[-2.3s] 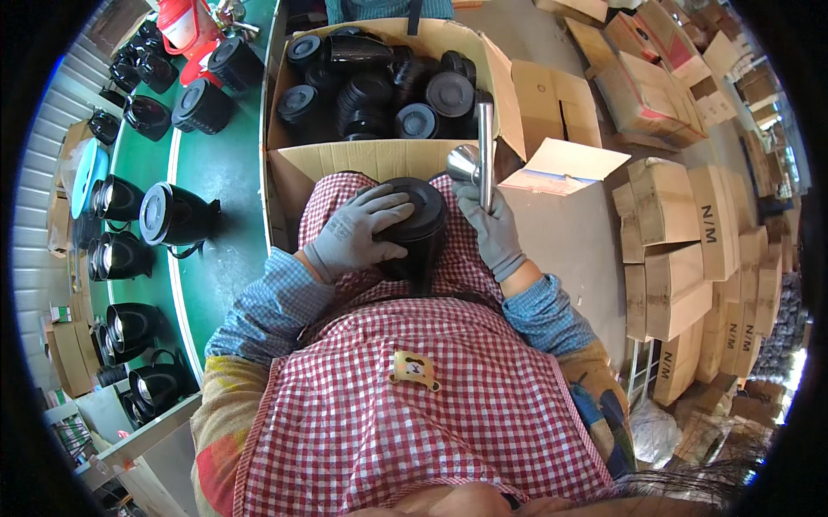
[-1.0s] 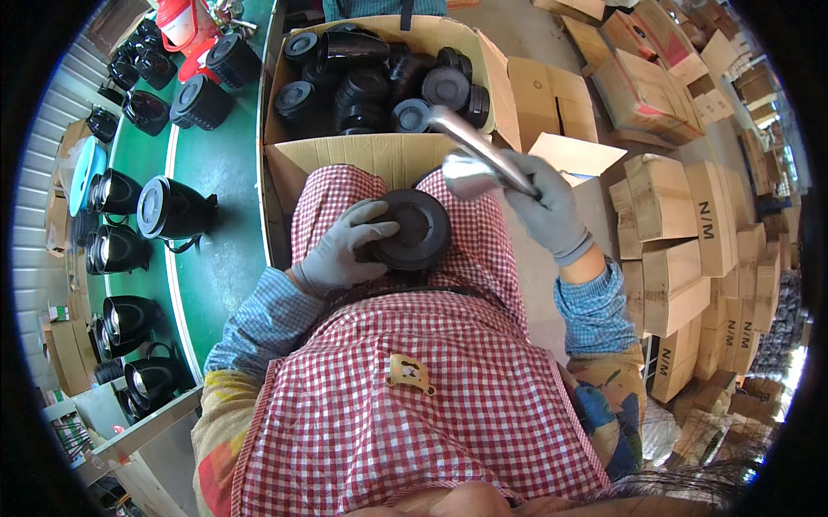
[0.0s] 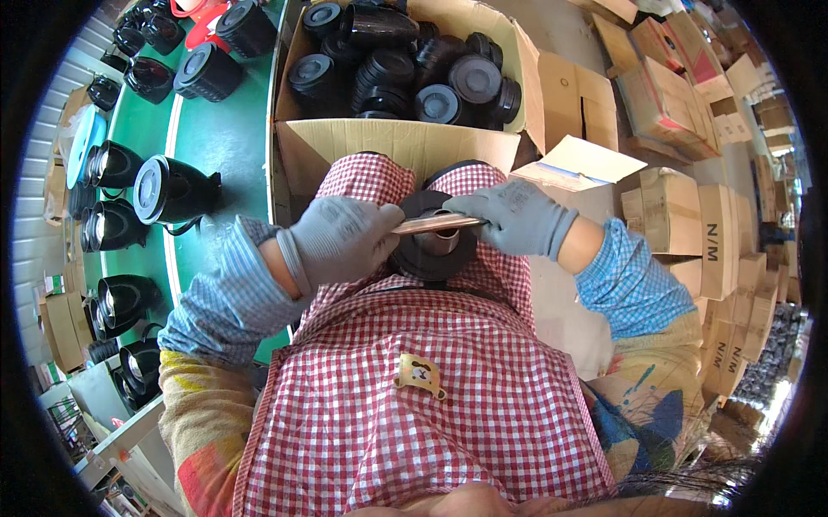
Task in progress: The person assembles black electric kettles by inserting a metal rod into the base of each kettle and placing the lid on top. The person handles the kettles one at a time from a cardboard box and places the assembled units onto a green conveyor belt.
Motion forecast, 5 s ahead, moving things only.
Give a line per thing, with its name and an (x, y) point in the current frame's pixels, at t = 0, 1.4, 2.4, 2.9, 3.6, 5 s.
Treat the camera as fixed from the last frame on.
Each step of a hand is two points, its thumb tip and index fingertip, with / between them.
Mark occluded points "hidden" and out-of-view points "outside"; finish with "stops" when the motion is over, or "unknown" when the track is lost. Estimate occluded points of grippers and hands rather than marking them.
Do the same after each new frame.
metal T-handle socket wrench: (437, 230) (425, 226) (545, 234) (521, 209) (463, 161) (512, 135)
black kettle with base cap: (433, 246) (433, 246) (416, 212) (370, 172) (404, 222) (450, 207)
left hand: (394, 241)/(385, 227) (429, 186)/(414, 190) (402, 246)/(417, 193) (365, 232)/(333, 154) (378, 283)/(396, 273) (344, 209)/(386, 187)
right hand: (478, 229)/(452, 207) (421, 261)/(426, 209) (535, 244)/(533, 228) (510, 228)/(515, 192) (449, 202)/(458, 160) (488, 180)/(509, 132)

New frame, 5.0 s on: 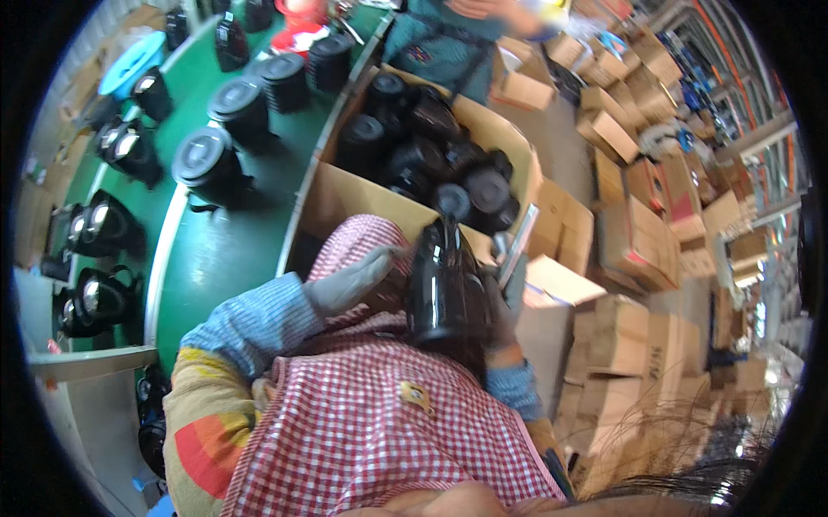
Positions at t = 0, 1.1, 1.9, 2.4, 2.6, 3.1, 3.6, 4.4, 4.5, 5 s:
metal T-handle socket wrench: (514, 246) (508, 254) (510, 263) (512, 264) (513, 268) (528, 276) (530, 281) (456, 268) (457, 269) (450, 249)
black kettle with base cap: (446, 287) (323, 46) (334, 86) (321, 97) stops
black kettle with base cap: (211, 167) (211, 167) (211, 167) (211, 167) (211, 167) (227, 172) (412, 250) (440, 282) stops
left hand: (387, 257)/(410, 254) (268, 85)/(303, 64) (321, 102)/(316, 101) (313, 154)/(300, 134) (200, 199)/(170, 180) (229, 215)/(229, 210) (368, 291)/(366, 284) (434, 240)/(445, 235) (436, 241)/(445, 238) (458, 240)/(448, 245)
right hand: (486, 274)/(511, 243) (490, 273)/(515, 253) (494, 276)/(520, 263) (496, 272)/(519, 256) (498, 274)/(522, 260) (518, 285)/(531, 266) (528, 312)/(539, 274) (472, 276)/(469, 267) (471, 282)/(469, 272) (429, 296)/(419, 244)

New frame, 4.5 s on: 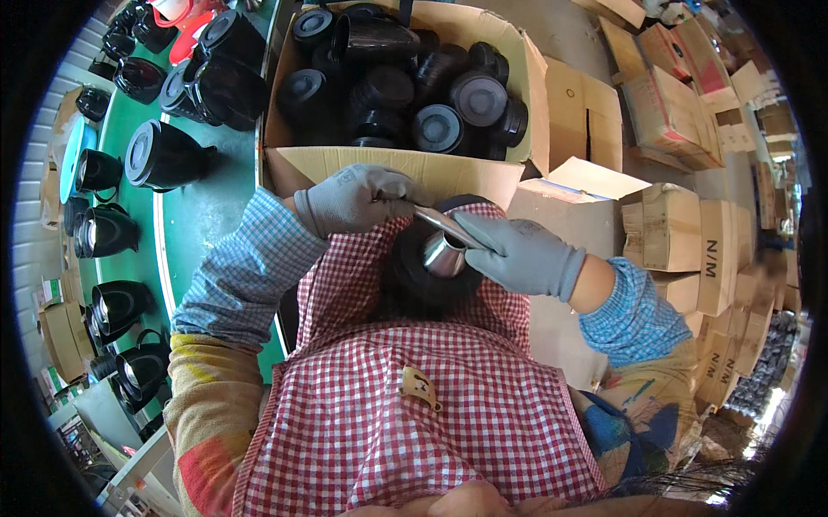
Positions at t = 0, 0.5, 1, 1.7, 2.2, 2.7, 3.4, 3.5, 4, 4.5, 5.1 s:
metal T-handle socket wrench: (446, 239) (432, 212) (422, 210) (442, 219) (524, 162) (531, 205) (488, 168) (511, 179) (537, 208) (497, 147) (525, 234)
black kettle with base cap: (433, 271) (433, 271) (433, 271) (433, 271) (433, 271) (394, 262) (106, 175) (119, 143) (131, 115) stops
black kettle with base cap: (166, 155) (166, 155) (166, 155) (166, 155) (166, 155) (166, 155) (166, 155) (166, 155) (166, 155) (176, 179) (409, 300)
left hand: (408, 212)/(420, 201) (445, 188)/(438, 193) (492, 318)/(494, 288) (416, 287)/(402, 284) (312, 218)/(324, 197) (359, 288)/(367, 272) (122, 183)/(119, 185) (119, 150)/(125, 153) (138, 143)/(131, 143) (185, 212)/(178, 200) (383, 343)/(382, 313)
right hand: (467, 255)/(465, 235) (408, 301)/(379, 234) (495, 148)/(404, 165) (443, 226)/(453, 214) (537, 167)/(518, 183) (538, 220)/(514, 229) (503, 185)/(489, 192) (509, 186)/(496, 194) (521, 196)/(507, 204) (511, 166)/(491, 174) (545, 262)/(528, 242)

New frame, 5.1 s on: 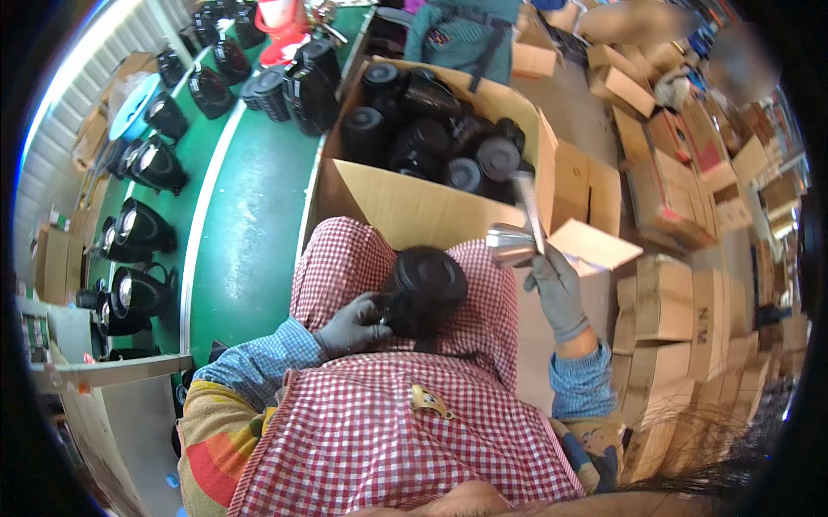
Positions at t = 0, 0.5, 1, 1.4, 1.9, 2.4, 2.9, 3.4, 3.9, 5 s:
metal T-handle socket wrench: (524, 235) (452, 247) (450, 250) (436, 235) (446, 213) (448, 227) (445, 231) (446, 243) (439, 242) (345, 90)
black kettle with base cap: (422, 291) (431, 282) (431, 282) (431, 282) (431, 282) (431, 282) (431, 282) (431, 282) (431, 282) (390, 248)
left hand: (390, 330)/(393, 306) (405, 220)/(412, 199) (422, 236)/(423, 232) (441, 222)/(433, 230) (483, 315)/(492, 293) (481, 307)/(472, 296) (423, 233)/(442, 197) (436, 258)/(428, 251) (413, 247)/(426, 243) (347, 297)/(349, 279)
right hand: (538, 255)/(526, 246) (477, 254)/(473, 248) (469, 275)/(469, 256) (432, 284)/(415, 235) (504, 185)/(436, 189) (436, 213)/(431, 215) (454, 259)/(471, 246) (452, 261)/(454, 256) (446, 249)/(445, 231) (358, 116)/(348, 84)

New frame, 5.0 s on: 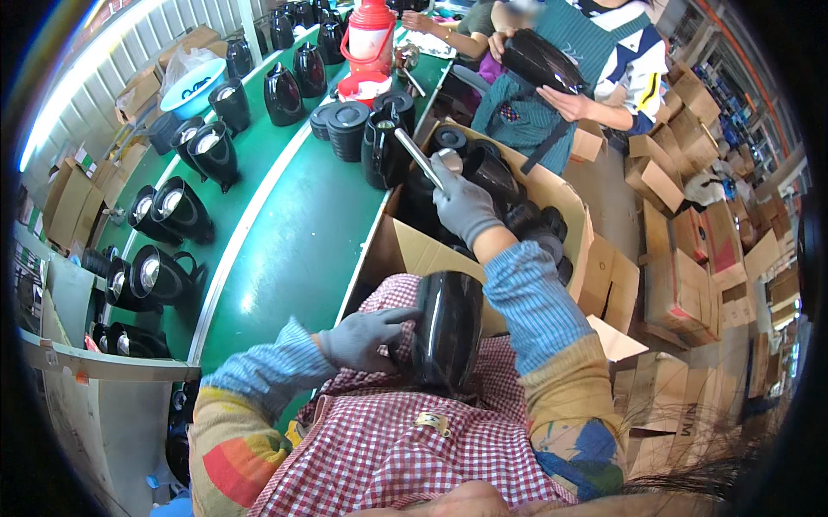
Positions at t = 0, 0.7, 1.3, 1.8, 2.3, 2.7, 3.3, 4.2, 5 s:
metal T-handle socket wrench: (433, 163) (477, 211) (325, 231) (314, 245) stops
black kettle with base cap: (445, 331) (273, 128) (269, 116) stops
black kettle with silver liner: (229, 106) (229, 106) (229, 106) (229, 106) (229, 106) (228, 102) (229, 99) (470, 293) (454, 353)
black kettle with silver liner: (213, 153) (213, 153) (213, 153) (220, 156) (201, 178) hidden hidden (212, 159) (212, 159)
left hand: (393, 367)/(397, 349) (270, 136)/(269, 143) (232, 123)/(224, 112) (197, 150)/(196, 141) (178, 170)/(179, 161) (220, 112)/(219, 95) (227, 106)/(228, 94) (455, 331)/(454, 320) (424, 384)/(444, 335)
right hand: (438, 191)/(435, 155) (488, 244)/(494, 218) (353, 255)/(343, 231) (360, 227)/(362, 204) (358, 233)/(356, 210) (359, 236)/(355, 215) (361, 240)/(358, 219) (499, 292)/(501, 269) (470, 353)/(487, 330)

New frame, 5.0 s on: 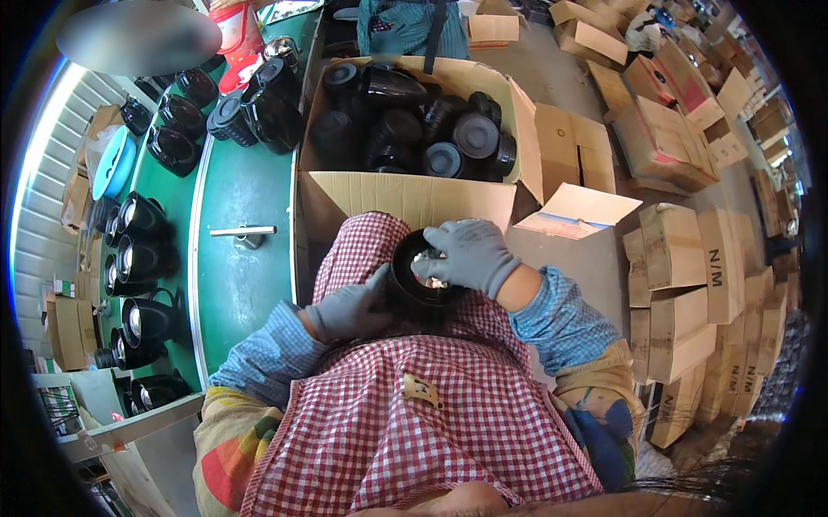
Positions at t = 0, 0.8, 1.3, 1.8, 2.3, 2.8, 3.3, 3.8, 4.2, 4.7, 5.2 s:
round black base cap: hidden (333, 129) (333, 129) (353, 127) (435, 197) (432, 255) (432, 258) (435, 258) (431, 249) (426, 254) (421, 250)
left hand: (389, 318)/(389, 260) (392, 169)/(381, 151) (382, 149)/(381, 130) (335, 118)/(332, 110) (393, 193)/(421, 168) (409, 227)/(433, 231) (413, 237)/(435, 235) (424, 259)/(434, 246) (412, 234)/(433, 222) (405, 230)/(421, 222) (411, 223)/(432, 221)
right hand: (418, 268)/(432, 237) (413, 230)/(406, 199) (450, 183)/(441, 172) (465, 192)/(458, 181) (473, 184)/(446, 189) (450, 251)/(444, 252) (452, 253)/(446, 255) (459, 239)/(440, 233) (457, 235)/(444, 211) (445, 252)/(432, 227) (442, 253)/(434, 221)

